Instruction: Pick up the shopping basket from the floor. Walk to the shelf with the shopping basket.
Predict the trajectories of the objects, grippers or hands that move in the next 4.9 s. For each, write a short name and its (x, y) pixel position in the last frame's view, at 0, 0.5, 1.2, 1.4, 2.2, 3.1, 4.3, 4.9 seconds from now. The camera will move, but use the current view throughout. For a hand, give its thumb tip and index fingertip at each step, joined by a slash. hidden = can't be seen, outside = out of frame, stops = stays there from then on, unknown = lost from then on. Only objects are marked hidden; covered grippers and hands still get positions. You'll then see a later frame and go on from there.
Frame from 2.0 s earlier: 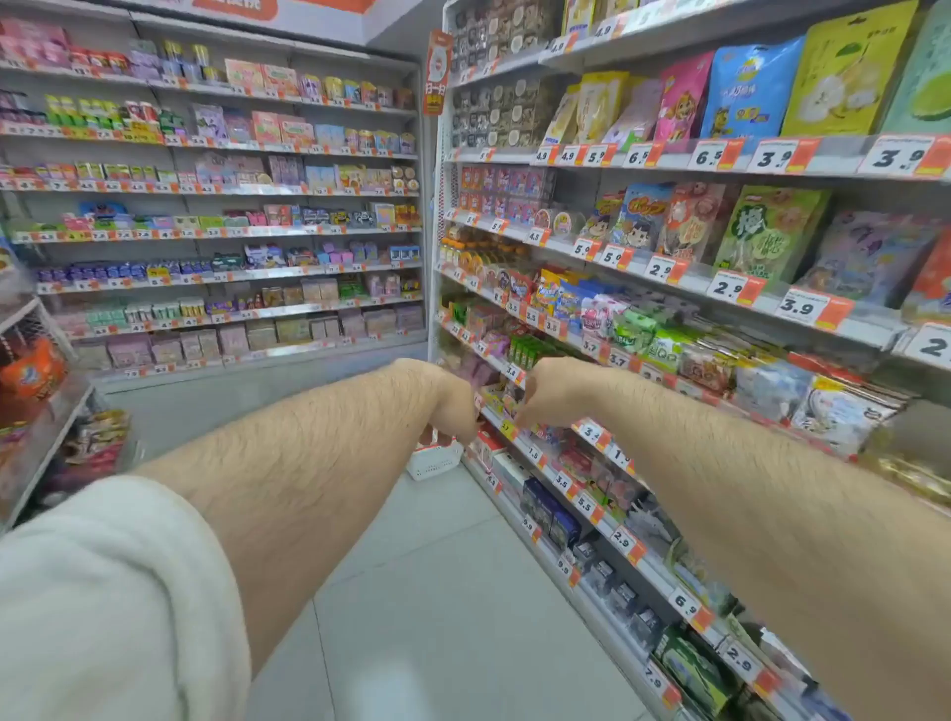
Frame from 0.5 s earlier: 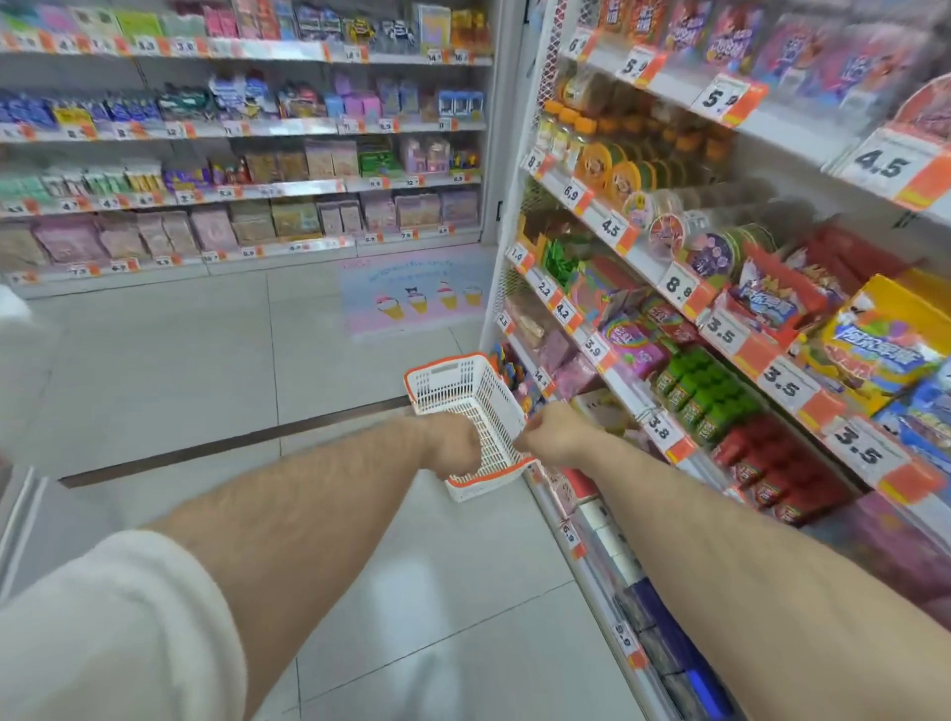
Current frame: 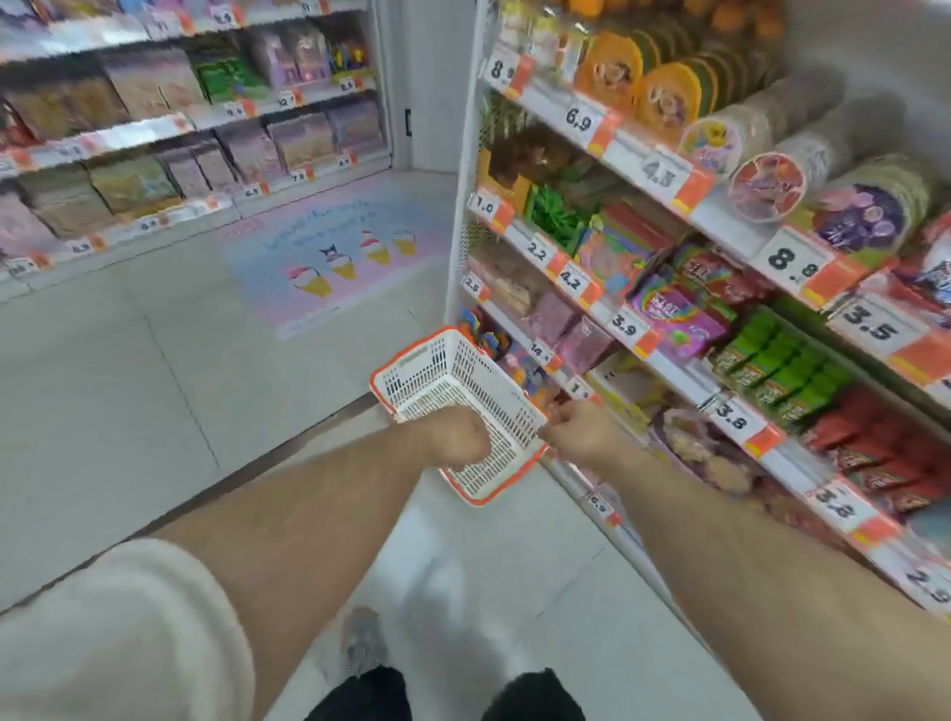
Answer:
white shopping basket with orange handles: (461, 413) (461, 413) (461, 413) (455, 427) (477, 442) (458, 417) outside outside
left hand: (473, 442)/(473, 453) (467, 404)/(467, 407) (483, 442)/(485, 449) (480, 441)/(484, 444) (414, 366)/(396, 348) (454, 381)/(458, 382) outside unknown
right hand: (543, 429)/(554, 440) (539, 412)/(540, 411) (510, 455)/(515, 468) (507, 450)/(510, 467) (439, 378)/(444, 383) (473, 376)/(464, 388) outside unknown

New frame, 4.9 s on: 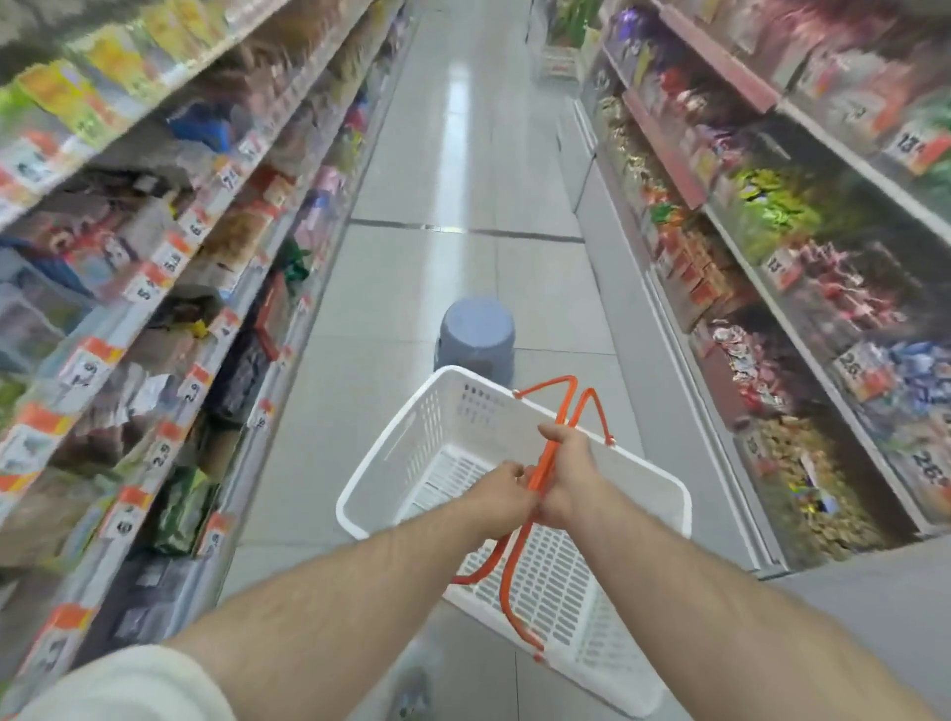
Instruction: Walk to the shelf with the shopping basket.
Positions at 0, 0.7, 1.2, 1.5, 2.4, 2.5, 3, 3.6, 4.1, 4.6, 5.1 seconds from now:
white shopping basket with orange handles: (516, 528) (603, 292) (600, 236) (609, 229) (606, 276) (603, 287) (600, 314) stops
left hand: (551, 493)/(544, 488) (604, 262)/(605, 273) (617, 213)/(609, 230) (616, 212)/(628, 223) (618, 271)/(622, 271) (612, 276)/(619, 279) (598, 273)/(600, 267) (627, 305)/(629, 308) (637, 277)/(637, 280) (625, 236)/(625, 240) (646, 251)/(645, 256)
right hand: (530, 426)/(516, 455) (625, 228)/(608, 248) (632, 200)/(623, 213) (630, 206)/(623, 206) (625, 265)/(616, 272) (624, 284)/(614, 291) (619, 340)/(629, 352) (640, 302)/(638, 309) (645, 288)/(645, 292) (642, 264)/(644, 264) (664, 276)/(680, 275)

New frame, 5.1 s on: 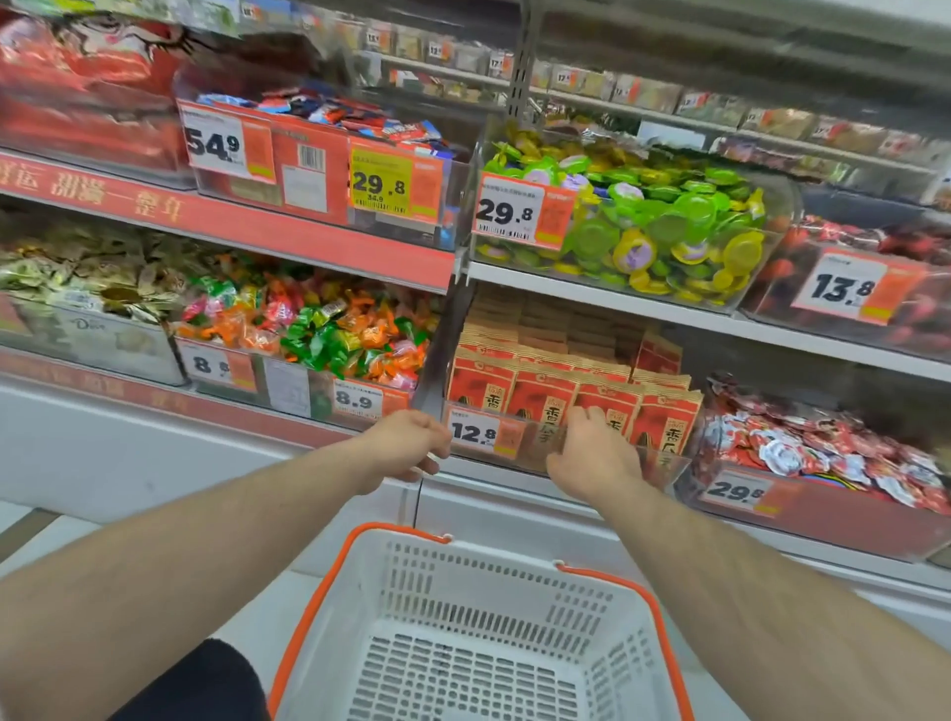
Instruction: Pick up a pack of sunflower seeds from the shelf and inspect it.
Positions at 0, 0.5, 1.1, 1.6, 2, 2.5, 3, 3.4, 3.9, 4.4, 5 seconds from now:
clear plastic bin of sunflower seed packs: (572, 398) (572, 398) (569, 417) (574, 437) (569, 445) (567, 435) stops
red and tan sunflower seed pack: hidden hidden hidden hidden hidden hidden hidden hidden hidden (485, 347) (477, 320)
left hand: (447, 439)/(449, 446) (466, 416)/(452, 437) (470, 392)/(457, 426) (465, 433)/(444, 454) (463, 449)/(454, 469) (464, 436)/(441, 463) (469, 323)/(458, 334) (485, 320)/(477, 311) (486, 345)/(488, 349) (483, 349)/(480, 354) (467, 324)/(469, 315)
right hand: (554, 449)/(567, 418) (555, 424)/(571, 429) (553, 426)/(570, 433) (553, 460)/(569, 468) (545, 470)/(562, 476) (549, 460)/(564, 461) (541, 372)/(542, 376) (488, 321)/(496, 314) (484, 340)/(483, 346) (477, 325)/(493, 346) (491, 344)/(501, 328)

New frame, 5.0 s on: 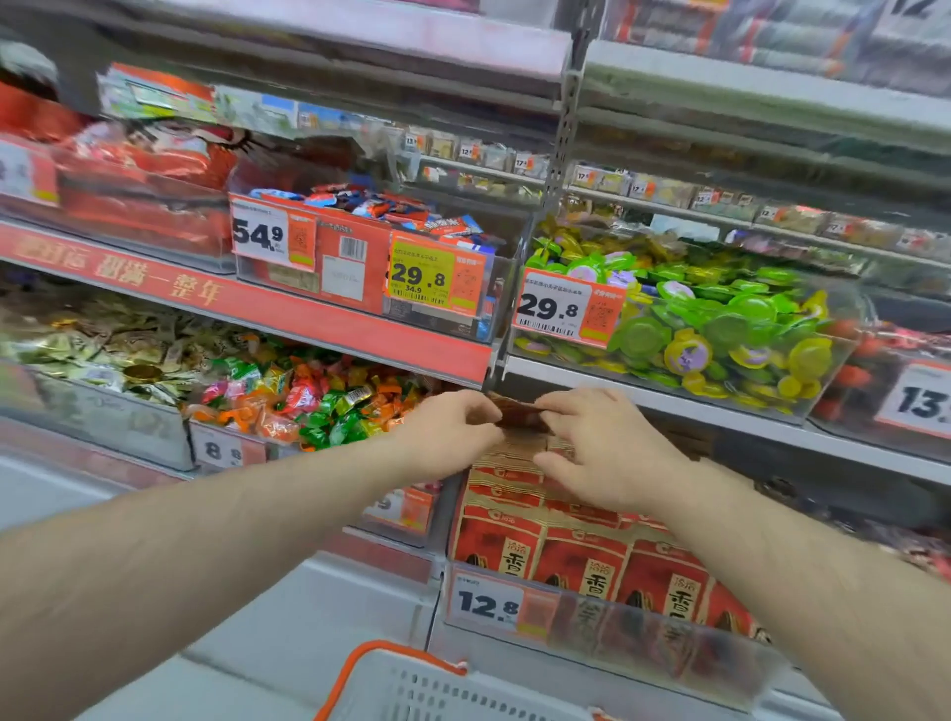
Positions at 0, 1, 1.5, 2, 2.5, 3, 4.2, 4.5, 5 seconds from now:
red and tan sunflower seed pack: (516, 421) (426, 528) (501, 637) (513, 689) (543, 671) (544, 682) (550, 698) (546, 679) (545, 652)
left hand: (505, 426)/(507, 416) (431, 433)/(444, 428) (482, 524)/(516, 529) (487, 614)/(502, 608) (516, 696)/(520, 681) (531, 702)/(529, 685) (523, 626)/(522, 615) (509, 603)/(513, 608) (517, 620)/(522, 611)
right hand: (533, 450)/(540, 428) (520, 450)/(473, 443) (530, 546)/(535, 531) (553, 618)/(549, 632) (564, 678)/(569, 669) (569, 668)/(571, 666) (588, 632)/(577, 652) (571, 656)/(562, 688) (572, 679)/(559, 683)

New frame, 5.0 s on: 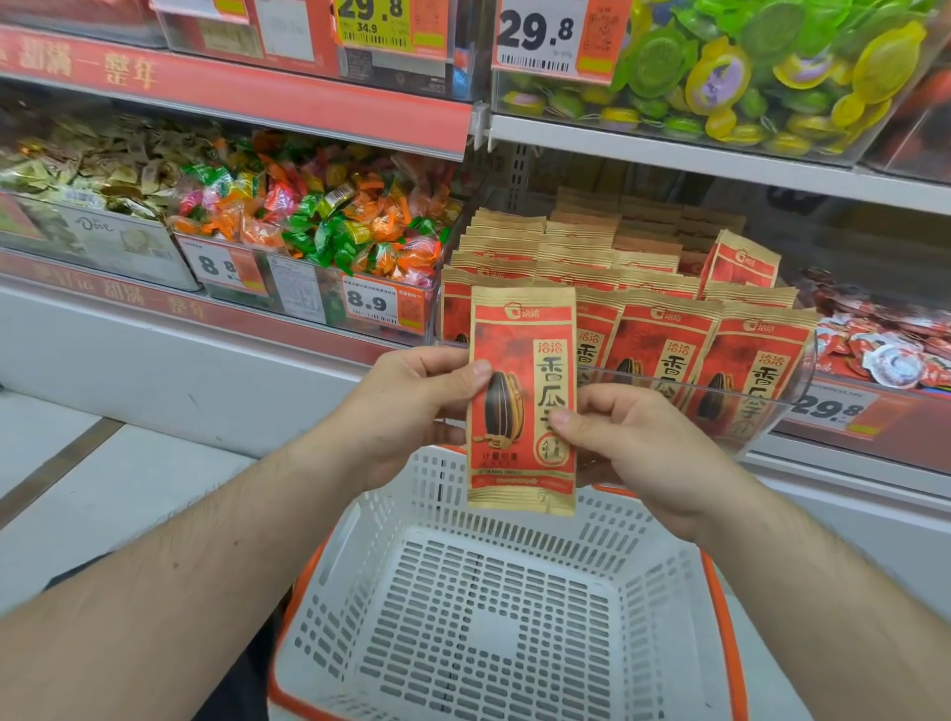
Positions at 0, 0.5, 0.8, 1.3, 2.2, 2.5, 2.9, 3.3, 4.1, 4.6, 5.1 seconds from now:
red and tan sunflower seed pack: (522, 400) (522, 379) (526, 366) (525, 370) (514, 407) (504, 456) (493, 473) (494, 494) (508, 486) (506, 464) (502, 448)
left hand: (490, 369)/(503, 373) (491, 396)/(507, 386) (501, 398)/(509, 370) (493, 383)/(513, 374) (486, 390)/(519, 401) (496, 425)/(514, 434) (528, 461)/(509, 416) (534, 464)/(528, 422) (539, 442)/(537, 456) (512, 413)/(508, 427) (500, 405)/(505, 413)
right hand: (546, 419)/(536, 425) (548, 485)/(533, 433) (542, 483)/(524, 400) (533, 486)/(519, 402) (557, 424)/(526, 437) (497, 507)/(499, 437) (491, 461)/(498, 441) (523, 422)/(524, 461) (527, 414)/(528, 461) (513, 469)/(517, 514) (514, 527)/(521, 560)

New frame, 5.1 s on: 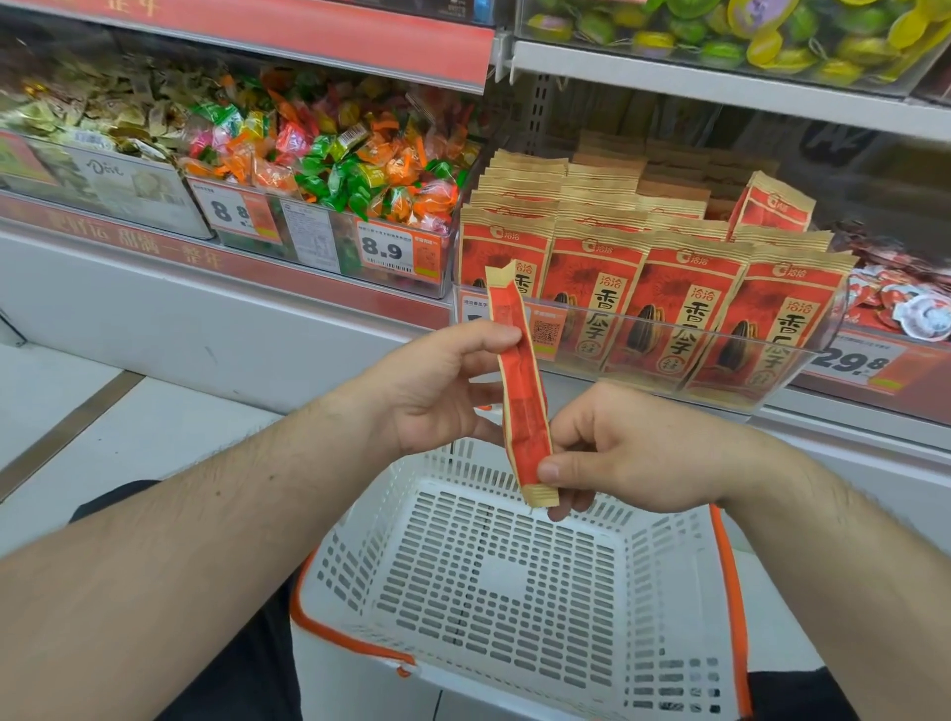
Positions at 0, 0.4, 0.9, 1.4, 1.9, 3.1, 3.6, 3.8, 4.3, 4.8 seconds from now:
red and tan sunflower seed pack: (522, 387) (523, 389) (511, 395) (501, 400) (537, 399) (543, 396) (542, 369) (537, 356) (536, 363) (536, 402)
left hand: (521, 343)/(525, 354) (524, 345)/(521, 355) (535, 351)/(490, 333) (502, 366)/(536, 361) (514, 334)/(524, 316) (532, 359)/(542, 344) (530, 356)/(540, 339) (520, 338)/(529, 329) (539, 367)/(550, 365) (521, 376)/(546, 404)
right hand: (532, 463)/(538, 493) (531, 463)/(547, 496) (496, 456)/(562, 488) (508, 417)/(548, 446) (571, 341)/(582, 366) (595, 322)/(577, 363) (577, 341)/(571, 375) (563, 383)/(551, 370) (563, 439)/(540, 379) (572, 415)/(536, 426)

